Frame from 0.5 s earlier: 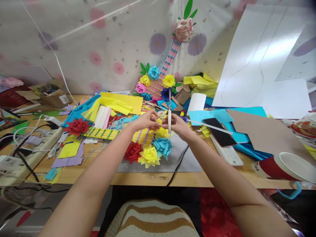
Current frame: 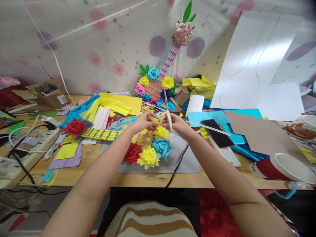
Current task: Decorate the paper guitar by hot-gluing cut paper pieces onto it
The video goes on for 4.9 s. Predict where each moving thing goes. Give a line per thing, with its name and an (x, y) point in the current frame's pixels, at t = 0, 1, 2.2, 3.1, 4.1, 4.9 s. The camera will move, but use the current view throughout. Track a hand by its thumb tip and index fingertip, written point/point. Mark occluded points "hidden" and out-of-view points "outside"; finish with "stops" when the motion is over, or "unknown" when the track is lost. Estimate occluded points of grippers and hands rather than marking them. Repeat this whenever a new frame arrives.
white-handled scissors: (168, 114) (169, 128) (163, 126) (171, 127) (178, 130) (166, 115)
small yellow paper piece: (157, 121) (145, 116) (145, 119) (152, 119) (162, 120) (158, 123)
left hand: (161, 125)/(155, 118) (147, 116)/(141, 116) (149, 118)/(140, 122) (157, 118)/(149, 118) (165, 122)/(157, 119) (162, 129)/(155, 119)
right hand: (161, 127)/(165, 119) (164, 135)/(169, 131) (159, 130)/(166, 132) (167, 132)/(172, 132) (173, 134)/(180, 135) (158, 127)/(164, 119)

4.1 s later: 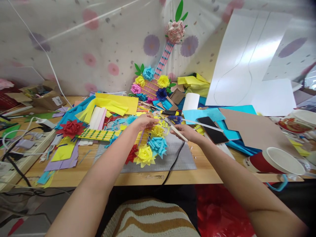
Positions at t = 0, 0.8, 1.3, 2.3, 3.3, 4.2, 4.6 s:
white-handled scissors: (173, 128) (161, 114) (158, 111) hidden (156, 121) (165, 123) (172, 125)
small yellow paper piece: (157, 119) (153, 122) (150, 121) (141, 115) (145, 114) (150, 116) (158, 116)
left hand: (160, 121)/(153, 118) (157, 127)/(150, 118) (155, 125)/(149, 119) (145, 115)/(143, 117) (148, 113)/(147, 116) (152, 116)/(150, 118) (157, 117)/(157, 117)
right hand: (168, 132)/(176, 133) (153, 126)/(159, 118) (150, 122)/(156, 116) unknown

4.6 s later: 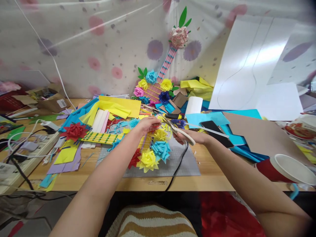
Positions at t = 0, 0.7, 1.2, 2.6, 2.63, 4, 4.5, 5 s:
white-handled scissors: (176, 130) (172, 128) (171, 128) (174, 133) (173, 133) (167, 130) (160, 134) (159, 133)
small yellow paper piece: (161, 120) (162, 121) (162, 121) (163, 124) (163, 124) (153, 121) (147, 126) (145, 125)
left hand: (161, 121)/(160, 121) (161, 122)/(160, 122) (161, 121)/(161, 121) (165, 125)/(161, 124) (165, 126)/(161, 125) (157, 121)/(154, 123) (151, 125)/(149, 126) (151, 125)/(149, 126)
right hand: (177, 136)/(178, 138) (171, 134)/(174, 136) (170, 133)/(174, 134) (171, 139)/(174, 134) (171, 139)/(174, 134) (162, 135)/(166, 134) (155, 141)/(161, 137) (154, 140)/(160, 137)

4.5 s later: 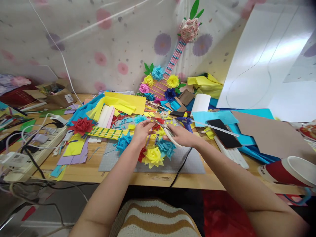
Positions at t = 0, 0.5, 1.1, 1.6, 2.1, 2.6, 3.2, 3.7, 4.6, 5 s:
white-handled scissors: (165, 130) (165, 130) (165, 130) (164, 128) (164, 129) (167, 124) (156, 115) (154, 113) (149, 120) (146, 127)
small yellow paper piece: (153, 122) (151, 121) (150, 122) (148, 125) (147, 125) (149, 124) (147, 124) (146, 125) (140, 125) (133, 123)
left hand: (158, 122)/(155, 122) (157, 122)/(155, 122) (156, 123)/(153, 123) (154, 125)/(152, 124) (154, 128)/(150, 126) (153, 125)/(149, 126) (148, 123)/(144, 124) (148, 123)/(146, 123) (141, 123)/(137, 124) (136, 121)/(132, 122)
right hand: (161, 137)/(167, 134) (160, 136)/(165, 134) (161, 136)/(167, 133) (163, 138)/(169, 133) (165, 137)/(170, 132) (164, 129)/(172, 129) (145, 125)/(152, 121) (145, 127)/(152, 120) (145, 129)/(152, 125) (145, 138)/(150, 130)

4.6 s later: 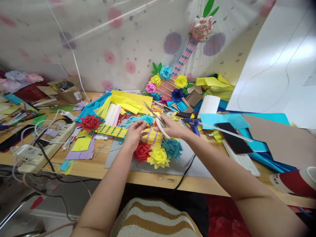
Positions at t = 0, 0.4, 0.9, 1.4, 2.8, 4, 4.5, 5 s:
white-handled scissors: (157, 120) (153, 127) (151, 127) (151, 127) (153, 126) (165, 118) (176, 118) (154, 121)
small yellow paper piece: (147, 124) (140, 122) (139, 124) (139, 125) (140, 124) (142, 123) (137, 117) (139, 117)
left hand: (149, 123)/(144, 123) (143, 120)/(138, 121) (143, 121)/(138, 121) (142, 122)/(137, 122) (143, 125)/(140, 123) (147, 121)/(141, 122) (140, 118)/(136, 116) unknown
right hand: (152, 129)/(159, 124) (151, 138)/(157, 130) (149, 137)/(156, 129) (151, 137)/(157, 130) (152, 136)/(158, 129) (161, 122)/(167, 121) (174, 122)/(178, 125) (149, 128)/(156, 125)

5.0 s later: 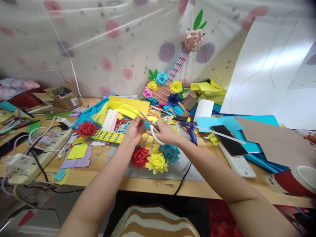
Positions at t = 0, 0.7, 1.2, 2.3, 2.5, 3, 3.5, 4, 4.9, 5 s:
white-handled scissors: (152, 126) (147, 127) (148, 128) (154, 121) (164, 119) (175, 126) (173, 126) (179, 124) (146, 132) (146, 131)
small yellow paper piece: (136, 122) (139, 122) (138, 123) (137, 125) (136, 125) (122, 122) (128, 124) (120, 122) hidden hidden
right hand: (147, 133)/(154, 130) (141, 135)/(150, 130) (142, 135)/(151, 131) (151, 128)/(158, 128) (160, 124)/(166, 126) (172, 131)/(178, 132) (169, 133)/(174, 132) (178, 129)/(181, 128) (147, 144)/(152, 134) (146, 144)/(151, 133)

